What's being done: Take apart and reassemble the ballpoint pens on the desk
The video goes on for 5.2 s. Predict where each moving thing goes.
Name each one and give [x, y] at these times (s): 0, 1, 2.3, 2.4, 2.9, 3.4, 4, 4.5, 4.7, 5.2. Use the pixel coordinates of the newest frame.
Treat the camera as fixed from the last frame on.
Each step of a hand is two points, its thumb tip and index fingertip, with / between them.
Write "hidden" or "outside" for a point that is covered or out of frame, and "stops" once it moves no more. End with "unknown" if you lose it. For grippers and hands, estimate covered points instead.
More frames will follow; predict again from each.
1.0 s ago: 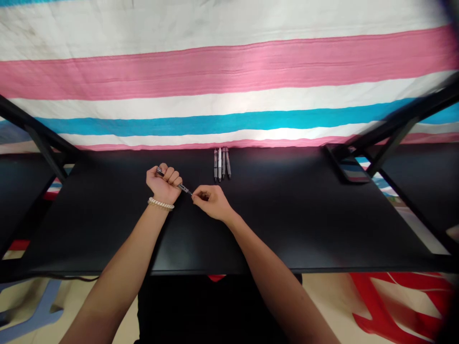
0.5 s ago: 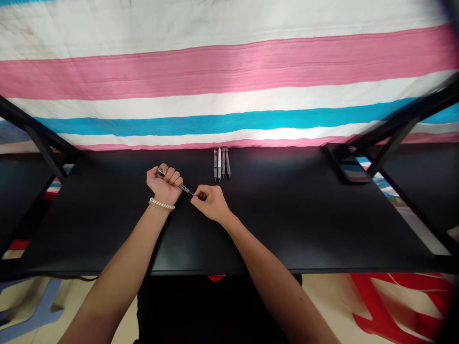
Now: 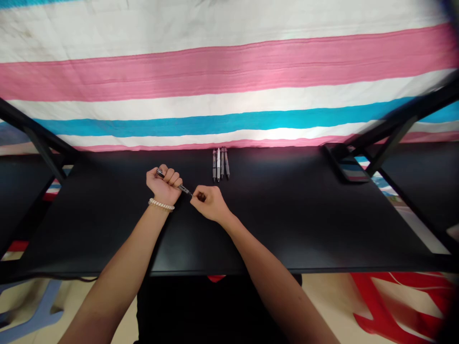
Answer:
gray ballpoint pen: [176, 183] [174, 183] [175, 183] [175, 183] [173, 181] [172, 182] [174, 184] [176, 191] [174, 191] [170, 191]
right hand: [194, 199]/[195, 204] [193, 198]/[191, 202] [198, 194]/[192, 194] [196, 195]/[191, 194] [190, 195]/[191, 193] [192, 192]/[191, 190] [190, 197]/[188, 197] [184, 203]/[184, 199] [183, 205]/[182, 202] [188, 196]/[187, 196]

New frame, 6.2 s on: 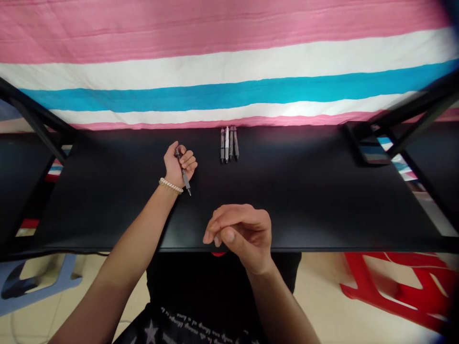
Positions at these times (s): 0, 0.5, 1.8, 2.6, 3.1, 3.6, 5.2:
right hand: [222, 232]/[211, 231] [234, 225]/[215, 238] [213, 220]/[198, 205] [220, 235]/[201, 232] [217, 237]/[200, 228] [226, 253]/[212, 254] outside

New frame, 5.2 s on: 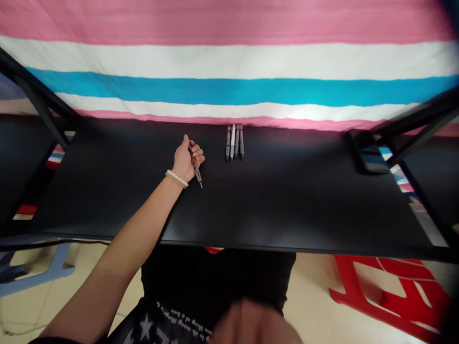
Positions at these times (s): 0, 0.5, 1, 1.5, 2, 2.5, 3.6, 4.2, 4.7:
gray ballpoint pen: [196, 169] [204, 165] [210, 166] [222, 148] hidden hidden [209, 195] stops
white ballpoint pen: [232, 141] [232, 141] [232, 141] [232, 141] [234, 134] hidden [215, 190] stops
gray ballpoint pen: [237, 141] [237, 141] [237, 141] [237, 141] hidden hidden [220, 181] [220, 180] [217, 186]
gray ballpoint pen: [242, 141] [242, 141] [242, 141] [242, 141] hidden hidden [231, 178] [231, 188] [228, 188]
left hand: [187, 131]/[191, 143] [198, 150]/[191, 139] [213, 157]/[208, 144] [229, 136]/[227, 125] [240, 142]/[243, 133] [241, 151]/[245, 141] [229, 177]/[228, 160] [232, 185]/[225, 160] [231, 185]/[222, 166]

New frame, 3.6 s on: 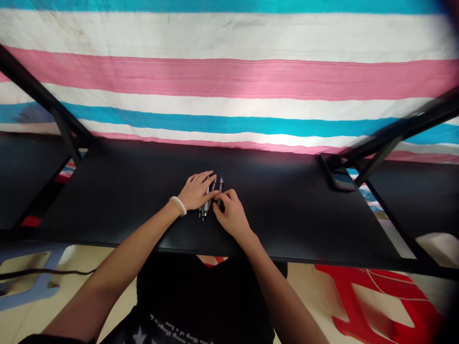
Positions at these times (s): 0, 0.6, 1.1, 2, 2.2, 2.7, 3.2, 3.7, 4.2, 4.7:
gray ballpoint pen: [201, 207] [200, 208] [200, 208] [199, 204] [198, 197] stops
gray ballpoint pen: [220, 192] [220, 201] [218, 201] [220, 200] [221, 196] [203, 169] [204, 168] [203, 168] stops
left hand: [218, 191]/[218, 177] [221, 198]/[216, 177] [220, 199]/[213, 182] [217, 190]/[214, 181] [213, 180]/[210, 170] [191, 158]/[195, 161] [193, 158]/[195, 162] [191, 157]/[192, 160] [183, 155]/[185, 158] [182, 154]/[185, 157]
right hand: [216, 203]/[214, 200] [209, 215]/[211, 211] [206, 222]/[211, 210] [221, 218]/[218, 214] [226, 210]/[225, 206] [212, 171]/[207, 172] [212, 171]/[208, 173] [213, 172]/[210, 170] [218, 169]/[218, 167] [221, 166]/[219, 167]

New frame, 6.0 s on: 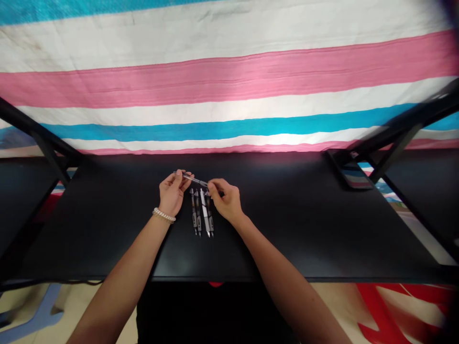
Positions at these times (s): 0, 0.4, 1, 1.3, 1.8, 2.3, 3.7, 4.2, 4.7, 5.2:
gray ballpoint pen: [199, 182] [198, 182] [198, 182] [198, 182] [181, 191] [180, 194] [225, 168] stops
left hand: [182, 170]/[184, 172] [183, 170]/[185, 173] [182, 170]/[184, 171] [182, 170]/[184, 172] [162, 169]/[168, 186] [159, 172]/[165, 188] [174, 173]/[182, 174] [176, 174]/[182, 178] [177, 174]/[181, 179] [199, 181]/[200, 177]
right hand: [208, 186]/[207, 185] [209, 187]/[206, 187] [208, 187]/[204, 190] [210, 185]/[209, 196] [205, 189]/[203, 192] [207, 188]/[205, 193] [222, 183]/[219, 178] [210, 209]/[205, 209] [205, 208]/[208, 212] [199, 201]/[205, 200]

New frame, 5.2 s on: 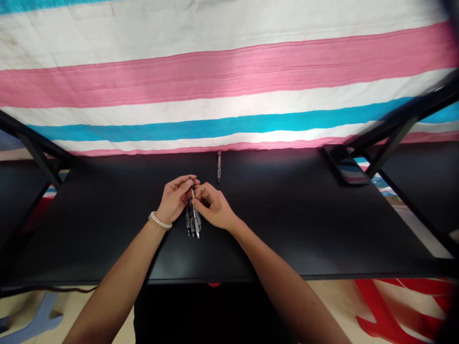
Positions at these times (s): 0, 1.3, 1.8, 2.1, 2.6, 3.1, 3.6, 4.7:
gray ballpoint pen: [198, 211] [189, 186] [188, 182] [190, 178] [189, 183] stops
left hand: [192, 181]/[194, 177] [175, 172]/[173, 173] [169, 170]/[168, 173] [162, 168]/[164, 174] [166, 169]/[168, 174] [166, 169]/[167, 175] [167, 169]/[169, 175] [175, 173]/[173, 174]
right hand: [193, 202]/[199, 200] [194, 194]/[194, 189] [203, 187]/[199, 187] [211, 179]/[208, 180] [207, 181]/[205, 183] [207, 181]/[205, 183] [207, 182]/[204, 183] [198, 192]/[198, 191]

